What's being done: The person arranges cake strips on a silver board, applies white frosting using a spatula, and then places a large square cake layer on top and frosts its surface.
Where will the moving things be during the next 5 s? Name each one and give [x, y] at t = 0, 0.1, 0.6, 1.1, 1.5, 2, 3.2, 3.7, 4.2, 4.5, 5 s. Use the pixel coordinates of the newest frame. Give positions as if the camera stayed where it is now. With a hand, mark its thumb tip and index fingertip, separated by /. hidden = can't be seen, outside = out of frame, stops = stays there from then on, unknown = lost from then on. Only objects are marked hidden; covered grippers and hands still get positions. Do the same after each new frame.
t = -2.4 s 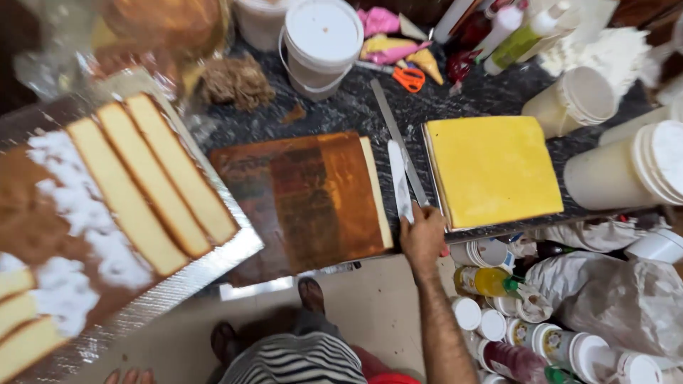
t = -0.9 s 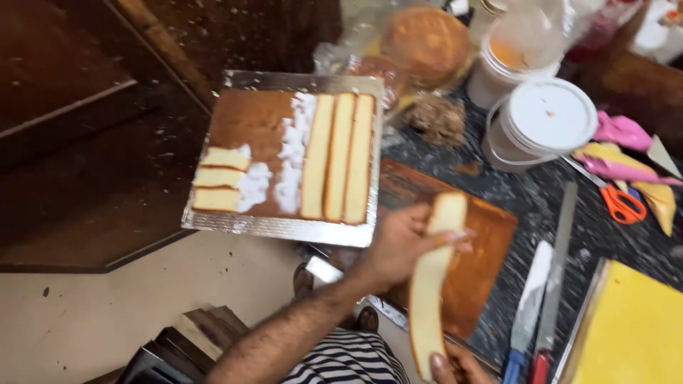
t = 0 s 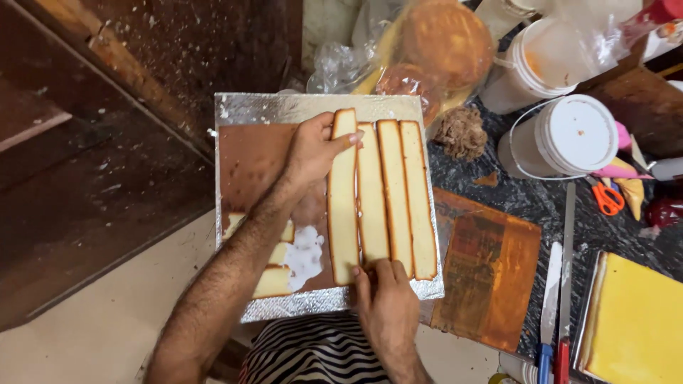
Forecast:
large rectangular sponge cake layer: [318, 208] [318, 208] [318, 208] [318, 208] [318, 208] [318, 208] [324, 209] [327, 212] [322, 207] [330, 129] [324, 197]
long sponge cake strip: [343, 198] [344, 201] [344, 211] [342, 207] [336, 221] [336, 186] [344, 209] [347, 211] [340, 207] [365, 129] hidden
left hand: [358, 135]/[356, 124] [357, 130]/[355, 115] [366, 175]/[352, 129] [385, 230]/[350, 147] [383, 210]/[348, 131] [381, 303]/[347, 213] [249, 198]/[194, 177] [234, 189]/[236, 172] [243, 193]/[258, 161] [229, 154]/[242, 102] [218, 224]/[213, 181]
right hand: [360, 268]/[372, 272] [375, 263]/[388, 261] [390, 253]/[407, 226] [389, 253]/[404, 226] [386, 261]/[400, 231] [391, 261]/[399, 230] [405, 191]/[431, 170] [423, 184]/[415, 177] [407, 194]/[396, 171] [448, 167]/[445, 133] [435, 218]/[436, 180]

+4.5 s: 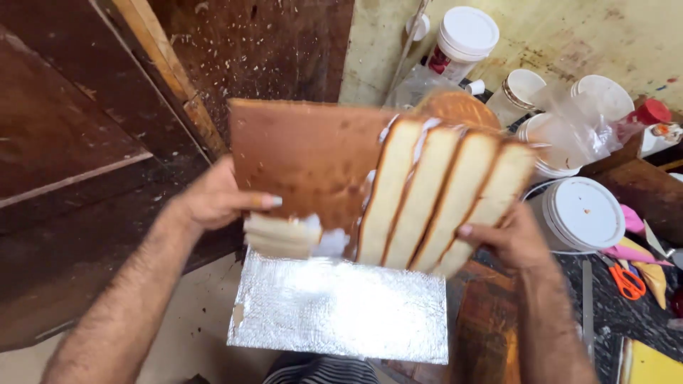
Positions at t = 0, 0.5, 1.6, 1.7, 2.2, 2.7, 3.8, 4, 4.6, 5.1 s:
large rectangular sponge cake layer: [357, 190] [345, 249] [354, 249] [351, 253] [353, 254] [345, 245] [345, 255] stops
left hand: [272, 204]/[288, 163] [246, 265]/[248, 226] [319, 267]/[283, 225] [325, 258]/[291, 216] [402, 245]/[379, 200] [431, 256]/[409, 206] [266, 279]/[266, 266] [265, 269]/[274, 259] [296, 285]/[267, 245] [263, 252]/[238, 233]
right hand: [461, 232]/[460, 202] [449, 281]/[451, 244] [424, 257]/[445, 229] [413, 251]/[438, 220] [456, 211]/[441, 193] [456, 258]/[437, 250] [426, 247]/[432, 244] [424, 248]/[426, 244] stops

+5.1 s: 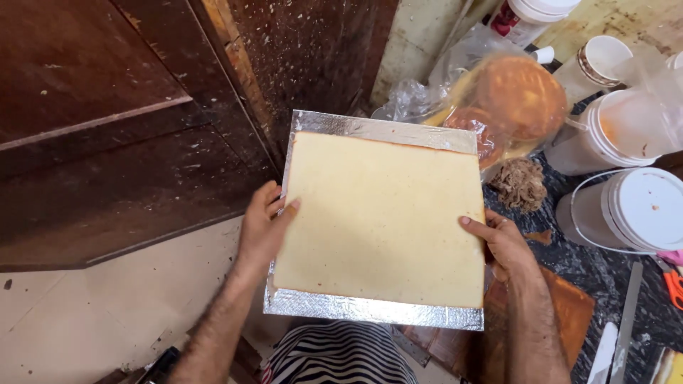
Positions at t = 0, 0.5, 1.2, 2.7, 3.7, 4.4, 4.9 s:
large rectangular sponge cake layer: [381, 219] [380, 219] [384, 235] outside outside outside outside
left hand: [296, 203]/[272, 181] [303, 195]/[287, 184] [308, 213]/[324, 196] outside/[624, 377] outside/[679, 382] outside outside
right hand: [462, 220]/[463, 211] [468, 234]/[463, 216] [460, 268]/[453, 245] outside outside outside outside

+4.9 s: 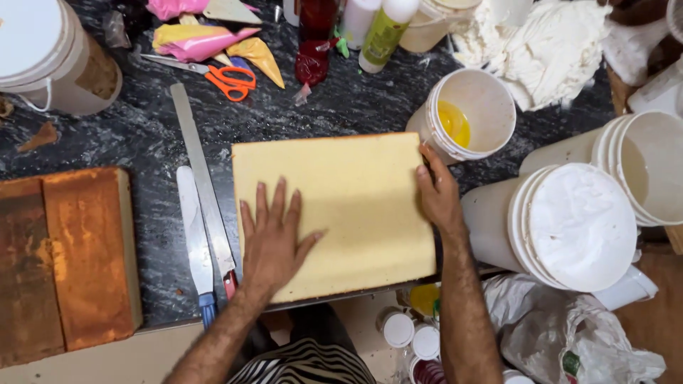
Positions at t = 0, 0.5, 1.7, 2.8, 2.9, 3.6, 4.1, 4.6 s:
large rectangular sponge cake layer: [333, 217] [328, 210] [355, 195] [354, 196] [356, 197] [327, 184] outside outside
left hand: [325, 235]/[299, 192] [408, 150]/[399, 117] [279, 222]/[250, 196] [273, 203]/[276, 184] [275, 203]/[279, 181] [127, 256]/[143, 204] outside outside
right hand: [421, 168]/[423, 148] [441, 153]/[439, 136] [421, 197]/[445, 176] [430, 189]/[424, 171] [430, 191]/[424, 170] [448, 188]/[446, 177] outside outside

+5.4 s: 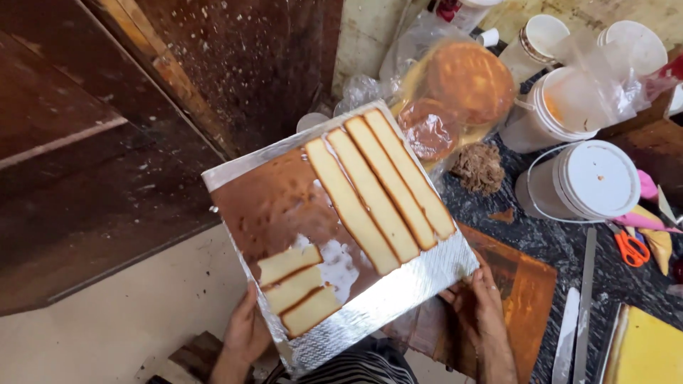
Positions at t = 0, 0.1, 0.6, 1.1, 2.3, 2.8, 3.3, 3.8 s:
silver foil cake board: [339, 229] [336, 227] [356, 233] [364, 230] [348, 246] [349, 243] [350, 238] [349, 229]
large rectangular sponge cake layer: [329, 219] [324, 219] [346, 227] [316, 218] [353, 214] [352, 215] [351, 213] [349, 208]
long sponge cake strip: [351, 207] [345, 202] [344, 206] [307, 204] [345, 199] stops
blue-handled frosting spatula: [566, 341] [566, 341] [566, 341] [566, 341] [380, 327] [413, 351] [435, 331] [415, 320]
left hand: [252, 282]/[280, 271] [247, 301]/[293, 281] [220, 295]/[265, 277] [255, 313]/[272, 286] [365, 342]/[304, 295] [350, 345]/[304, 294] [352, 347]/[304, 294] [352, 350]/[304, 296]
right hand: [476, 268]/[463, 250] [481, 267]/[467, 250] [466, 277]/[460, 261] [557, 341]/[566, 325] [416, 376]/[416, 348] [435, 377]/[420, 343] [447, 365]/[440, 336] [431, 355]/[432, 330]

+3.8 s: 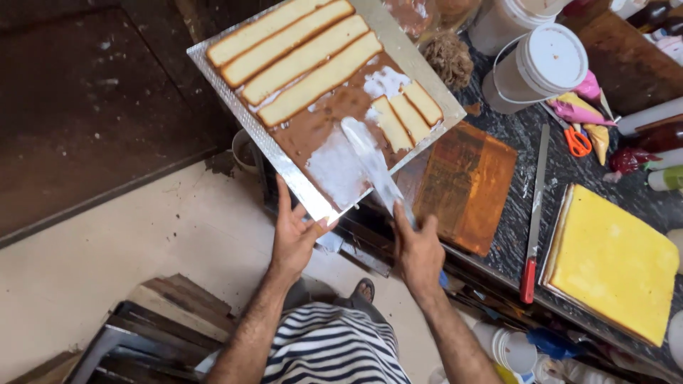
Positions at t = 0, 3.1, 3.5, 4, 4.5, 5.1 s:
silver foil cake board: [326, 94] [323, 91] [312, 101] [319, 109] [318, 110] [324, 113]
large rectangular sponge cake layer: [323, 96] [315, 93] [306, 105] [315, 111] [315, 113] [320, 115]
long sponge cake strip: [321, 80] [304, 75] [299, 90] [311, 87] stops
blue-handled frosting spatula: [384, 187] [475, 231] [367, 190] [394, 203] [382, 220] [368, 212]
left hand: [327, 222]/[280, 177] [324, 243]/[315, 218] [285, 247]/[278, 210] [292, 256]/[289, 212] stops
right hand: [397, 230]/[399, 205] [501, 304]/[497, 282] [383, 236]/[381, 210] [404, 254]/[405, 229] [403, 274]/[400, 254] [389, 256]/[384, 230]

